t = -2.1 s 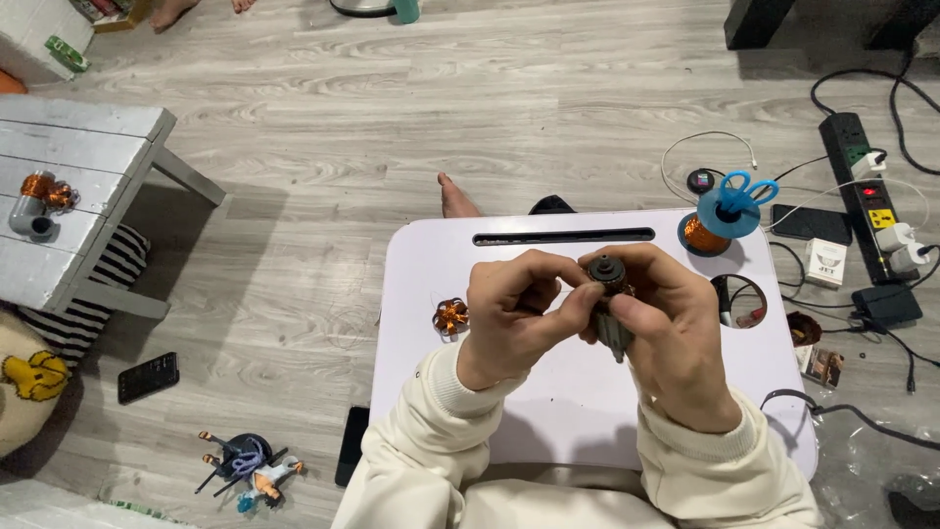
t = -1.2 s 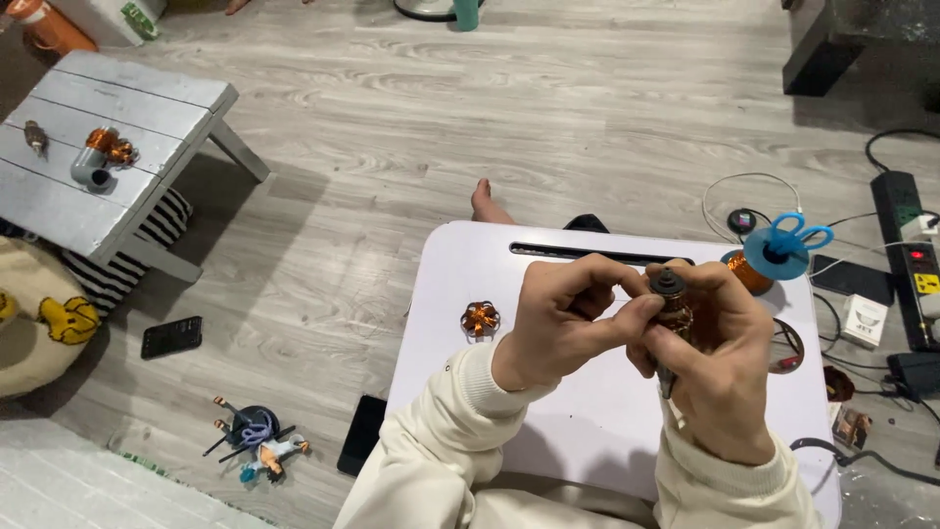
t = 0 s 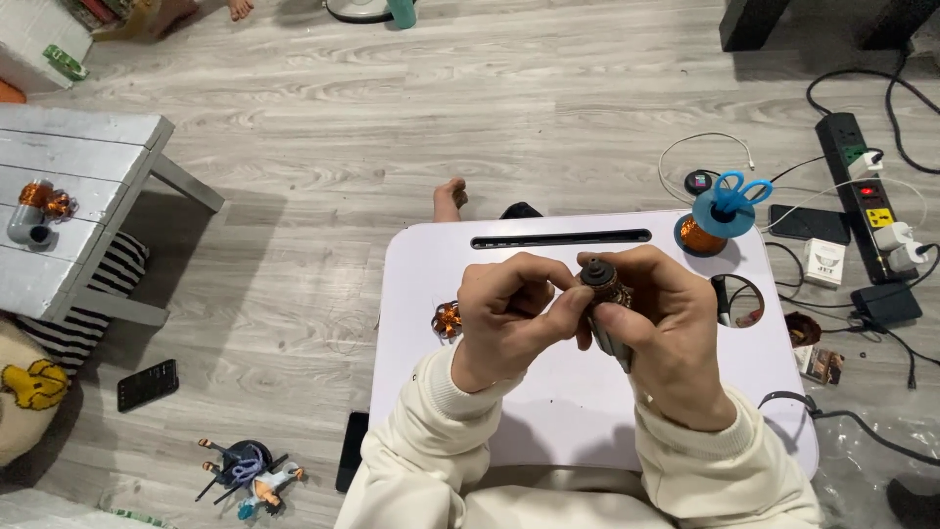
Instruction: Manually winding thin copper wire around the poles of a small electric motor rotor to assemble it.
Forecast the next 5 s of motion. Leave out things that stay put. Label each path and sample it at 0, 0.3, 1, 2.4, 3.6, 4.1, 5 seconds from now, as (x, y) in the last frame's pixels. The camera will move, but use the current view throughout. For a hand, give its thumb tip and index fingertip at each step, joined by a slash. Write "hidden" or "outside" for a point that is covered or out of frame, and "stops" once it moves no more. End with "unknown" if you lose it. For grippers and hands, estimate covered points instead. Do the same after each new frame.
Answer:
small electric motor rotor: (607, 301) (608, 303) (605, 305) (605, 300) (608, 306) (621, 313) (612, 324)
left hand: (584, 300)/(571, 293) (585, 301)/(572, 295) (580, 311)/(569, 304) (579, 301)/(569, 293) (584, 303)/(573, 292) (590, 312)/(574, 305) (585, 325)/(574, 312)
right hand: (604, 316)/(592, 263) (614, 314)/(589, 262) (606, 322)/(596, 270) (595, 323)/(595, 261) (612, 319)/(589, 273) (602, 347)/(628, 281) (621, 336)/(599, 298)

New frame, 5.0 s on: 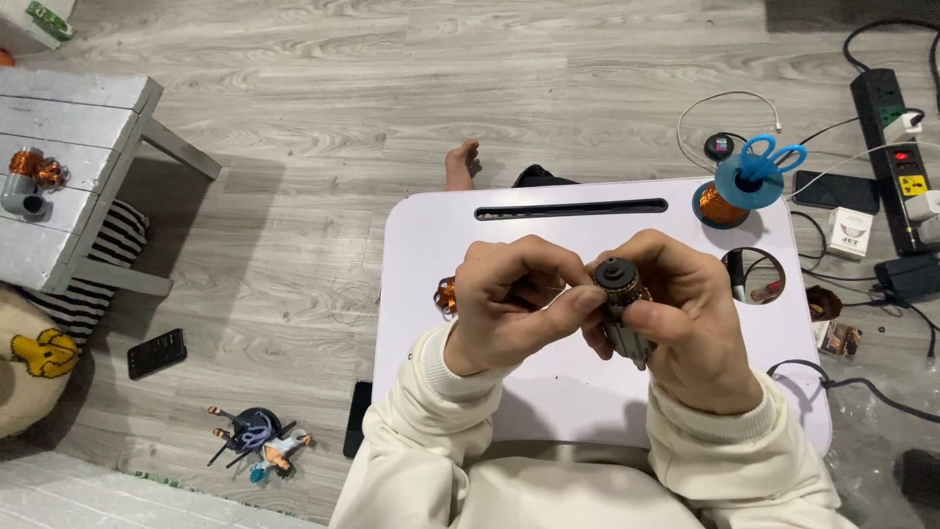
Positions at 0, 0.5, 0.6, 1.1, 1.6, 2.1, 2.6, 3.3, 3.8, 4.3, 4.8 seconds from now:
small electric motor rotor: (621, 301) (624, 283) (620, 283) (626, 292) (615, 290) (618, 273) (615, 278) (631, 295) (628, 299) (631, 292) (637, 304)
thin copper wire strand: hidden (573, 281) (567, 282) hidden hidden hidden hidden hidden hidden hidden (588, 296)
left hand: (593, 302)/(581, 289) (593, 292)/(579, 282) (591, 291)/(577, 280) (593, 294)/(579, 284) (612, 293)/(603, 286) (590, 269)/(584, 265) (604, 281)/(593, 276) (622, 298)/(615, 290) (602, 297)/(596, 292) (604, 288)/(597, 280) (618, 301)/(612, 296)
right hand: (632, 314)/(608, 272) (610, 323)/(597, 268) (601, 328)/(591, 270) (614, 323)/(626, 268) (625, 294)/(598, 265) (585, 287)/(613, 242) (615, 296)/(604, 259) (644, 296)/(613, 279) (579, 331)/(630, 269) (618, 299)/(637, 261) (645, 308)/(624, 286)

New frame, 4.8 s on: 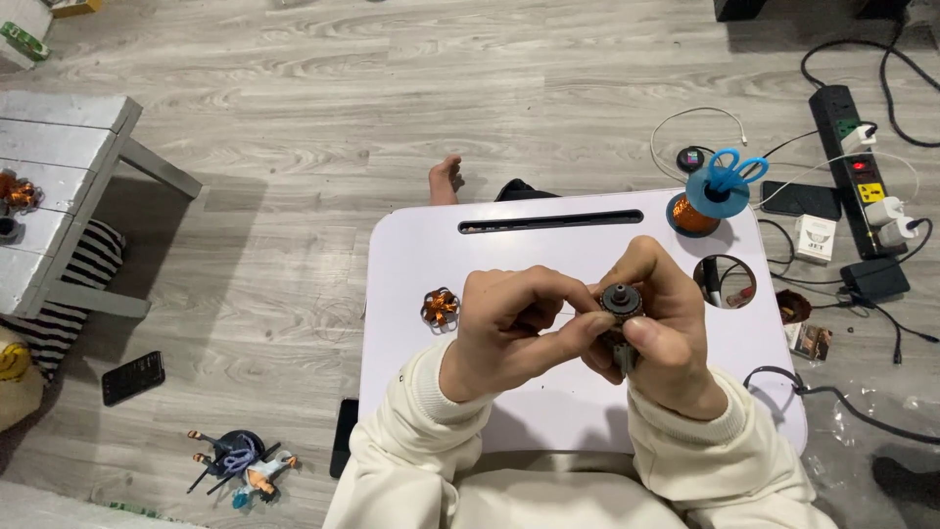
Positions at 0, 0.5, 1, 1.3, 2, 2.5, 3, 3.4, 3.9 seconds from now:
small electric motor rotor: (621, 319) (622, 319) (608, 306) (621, 297) (632, 308) (627, 318) (619, 309) (602, 293) (624, 299)
left hand: (604, 318)/(598, 313) (606, 325)/(596, 317) (593, 322)/(583, 317) (605, 309)/(594, 304) (611, 309)/(600, 305) (605, 317)/(599, 308) (588, 305)/(581, 302) (590, 288)/(580, 285) (611, 298)/(605, 293)
right hand: (629, 323)/(609, 301) (617, 328)/(602, 307) (590, 321)/(572, 277) (613, 323)/(603, 273) (647, 312)/(631, 283) (632, 320)/(614, 292) (593, 345)/(603, 292) (599, 299)/(580, 267) (639, 303)/(601, 278)

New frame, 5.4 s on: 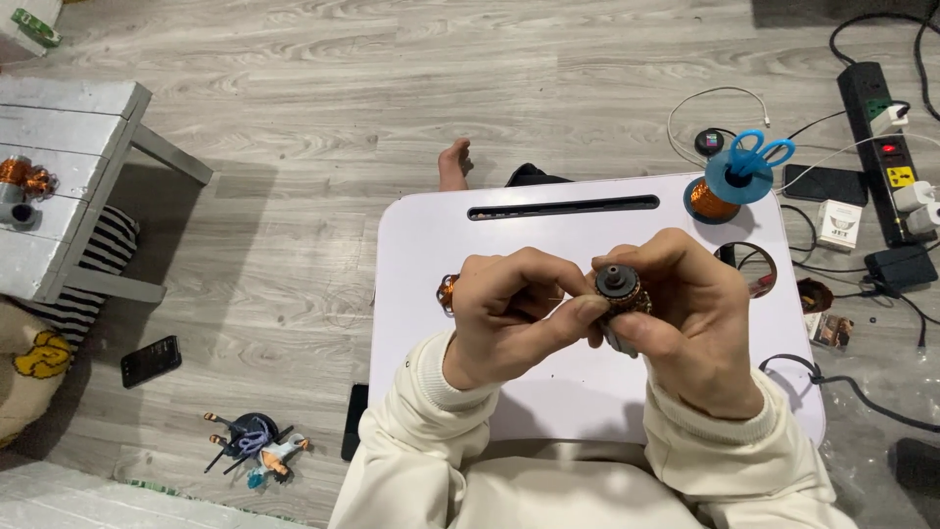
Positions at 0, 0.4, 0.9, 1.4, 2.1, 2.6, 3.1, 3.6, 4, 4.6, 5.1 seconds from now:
small electric motor rotor: (623, 300) (631, 292) (639, 302) (610, 284) (592, 275) (622, 294) (625, 299) (627, 294) (632, 298) (636, 303) (626, 283)
left hand: (605, 305)/(593, 301) (614, 306)/(596, 288) (620, 316)/(605, 302) (585, 290)/(570, 283) (571, 281)/(560, 278) (607, 291)/(600, 284) (616, 299)/(610, 294) (619, 299)/(612, 290) (610, 302)/(599, 297) (620, 312)/(608, 308) (610, 300)/(599, 295)
right hand: (618, 314)/(617, 273) (642, 308)/(628, 263) (646, 315)/(628, 282) (595, 331)/(569, 241) (579, 302)/(561, 249) (635, 292)/(598, 258) (641, 294)/(605, 265) (648, 293)/(618, 259) (646, 303)/(628, 268) (629, 316)/(618, 283) (607, 314)/(624, 253)

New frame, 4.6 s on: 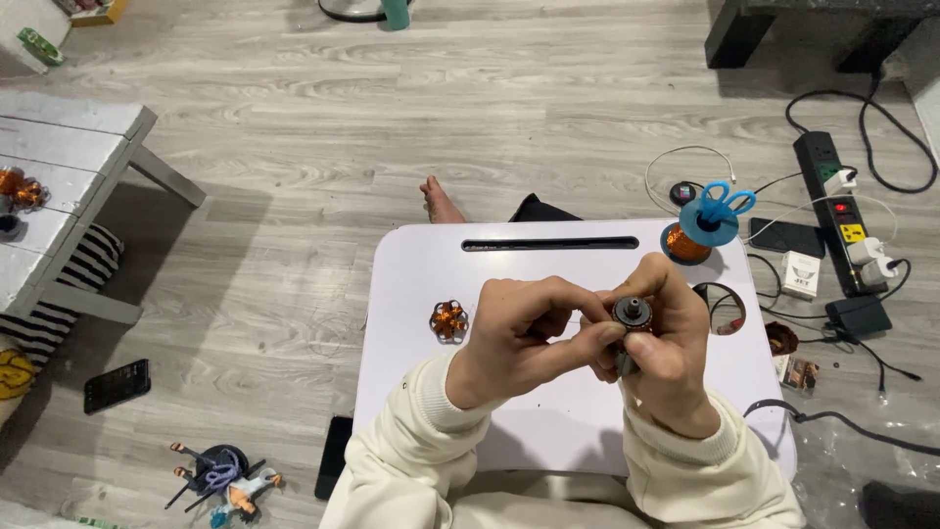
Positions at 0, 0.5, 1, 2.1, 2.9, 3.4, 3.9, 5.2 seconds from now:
small electric motor rotor: (632, 328) (623, 308) (618, 314) (617, 318) (626, 317) (617, 311) (613, 309) (625, 319)
left hand: (620, 330)/(610, 325) (611, 319)/(601, 314) (611, 315)/(604, 312) (602, 316)/(595, 313) (609, 318)/(603, 314) (598, 314)/(592, 310) (605, 306)/(599, 302) (613, 321)/(606, 313)
right hand: (625, 339)/(615, 309) (605, 337)/(622, 281) (630, 323)/(603, 281) (594, 349)/(618, 290) (639, 321)/(613, 302) (590, 337)/(613, 288) (608, 315)/(591, 279) (631, 323)/(601, 319)

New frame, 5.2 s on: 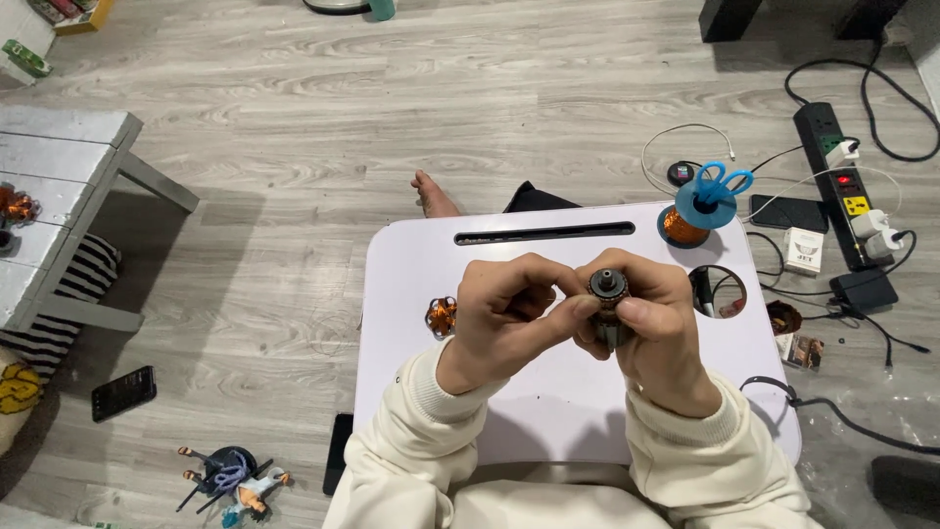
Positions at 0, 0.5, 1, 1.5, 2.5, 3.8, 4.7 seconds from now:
small electric motor rotor: (609, 303) (607, 303) (620, 291) (629, 304) (635, 314) (613, 310) (624, 312)
thin copper wire strand: hidden (579, 294) (589, 291) (594, 296) (603, 307) (584, 296) (568, 307)
left hand: (595, 306)/(588, 299) (576, 297)/(569, 294) (568, 293)/(561, 288) (574, 296)/(563, 291) (579, 306)/(576, 299) (582, 298)/(575, 291) (603, 312)/(594, 306)
right hand: (615, 307)/(586, 304) (625, 311)/(581, 286) (618, 291)/(607, 256) (639, 310)/(597, 282) (630, 331)/(601, 318) (627, 316)/(605, 278) (621, 326)/(607, 295)

